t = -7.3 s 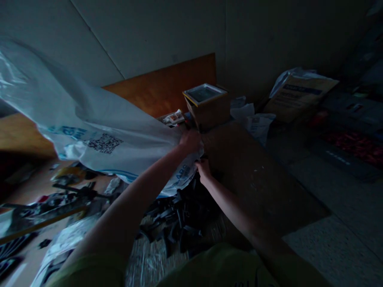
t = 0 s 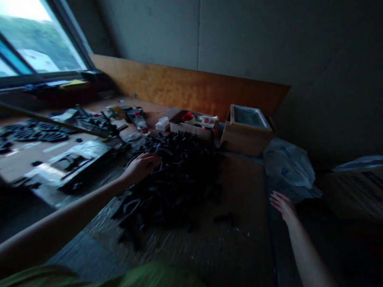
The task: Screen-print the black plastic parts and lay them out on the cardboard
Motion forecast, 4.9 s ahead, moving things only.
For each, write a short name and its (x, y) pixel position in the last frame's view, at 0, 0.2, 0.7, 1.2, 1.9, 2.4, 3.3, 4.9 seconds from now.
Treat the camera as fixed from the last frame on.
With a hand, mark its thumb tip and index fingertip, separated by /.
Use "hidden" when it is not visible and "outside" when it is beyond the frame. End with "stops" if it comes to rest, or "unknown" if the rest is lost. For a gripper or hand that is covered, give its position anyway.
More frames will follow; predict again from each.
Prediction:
hinged printing screen with yellow edge: (54, 124) (54, 124) (54, 124) (54, 124) (54, 124) (50, 130) (74, 162) (43, 114)
small squeegee: hidden hidden hidden hidden hidden (36, 114) (38, 138) hidden
curved black plastic part: (72, 161) (72, 161) (72, 161) (72, 161) (72, 161) (72, 161) hidden (54, 156)
left hand: (159, 163)/(160, 163) (132, 180)/(135, 180) (21, 236)/(36, 233) outside outside/(4, 116) (1, 109)/(27, 120) (47, 157)/(64, 155) (10, 113)/(31, 121)
right hand: (272, 195)/(272, 192) (240, 194)/(240, 192) (104, 234)/(100, 225) (118, 185)/(124, 183) (104, 164)/(110, 166) (87, 137)/(97, 141) (70, 151)/(76, 151) (73, 160)/(79, 162)

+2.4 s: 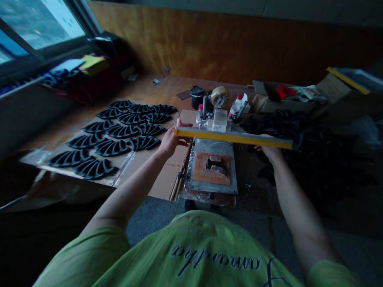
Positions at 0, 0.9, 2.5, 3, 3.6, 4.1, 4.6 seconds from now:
hinged printing screen with yellow edge: (227, 137) (213, 164) (225, 118) (223, 117) (223, 117) (227, 116) (217, 161)
small squeegee: (220, 120) (213, 149) hidden hidden hidden hidden (217, 137)
curved black plastic part: (216, 166) hidden (214, 164) (193, 166) (169, 169) stops
curved black plastic part: hidden hidden hidden (273, 160) (217, 161) (211, 164) hidden
left hand: (179, 121)/(190, 129) (192, 166)/(190, 160) (187, 124)/(193, 129) unknown
right hand: (253, 136)/(252, 139) (219, 155)/(219, 153) (216, 163)/(220, 163) (258, 168)/(257, 166) (222, 164)/(221, 163) (212, 167)/(209, 161) unknown

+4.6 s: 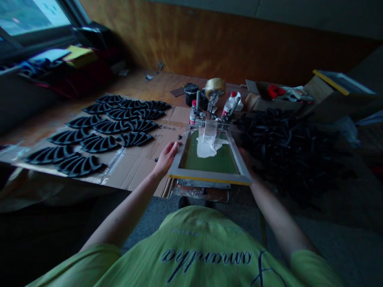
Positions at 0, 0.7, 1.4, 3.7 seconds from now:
small squeegee: (210, 131) (214, 161) (211, 129) (205, 144)
left hand: (179, 144)/(182, 145) (185, 161)/(184, 157) (178, 140)/(182, 142) (185, 162)/(181, 156)

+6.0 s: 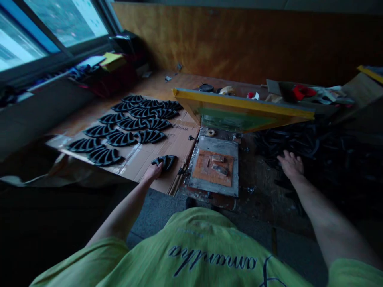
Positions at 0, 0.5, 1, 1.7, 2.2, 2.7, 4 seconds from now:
hinged printing screen with yellow edge: (233, 113) (232, 111) (224, 136) (215, 163) (216, 164) (234, 114) (234, 112)
small squeegee: hidden hidden (219, 143) (222, 164) (216, 146) hidden hidden
curved black plastic part: (281, 158) (214, 164) hidden hidden hidden (216, 165) (153, 168)
left hand: (164, 164)/(162, 171) (181, 110)/(190, 115) unknown
right hand: (284, 161)/(277, 160) (218, 165)/(213, 162) (241, 149)/(241, 145) (218, 169)/(216, 169) (215, 152)/(213, 141) (226, 161)/(231, 159) (236, 161)/(234, 158)

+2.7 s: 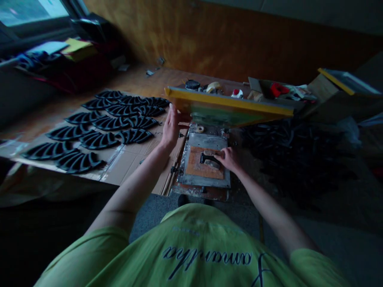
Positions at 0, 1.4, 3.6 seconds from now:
hinged printing screen with yellow edge: (223, 109) (223, 107) (207, 160)
curved black plastic part: (209, 159) (144, 167) (144, 167)
left hand: (171, 103)/(185, 109) (170, 130)/(170, 138) (185, 159)/(182, 151)
right hand: (217, 155)/(222, 153) (227, 155)/(225, 152) (209, 144)/(210, 136)

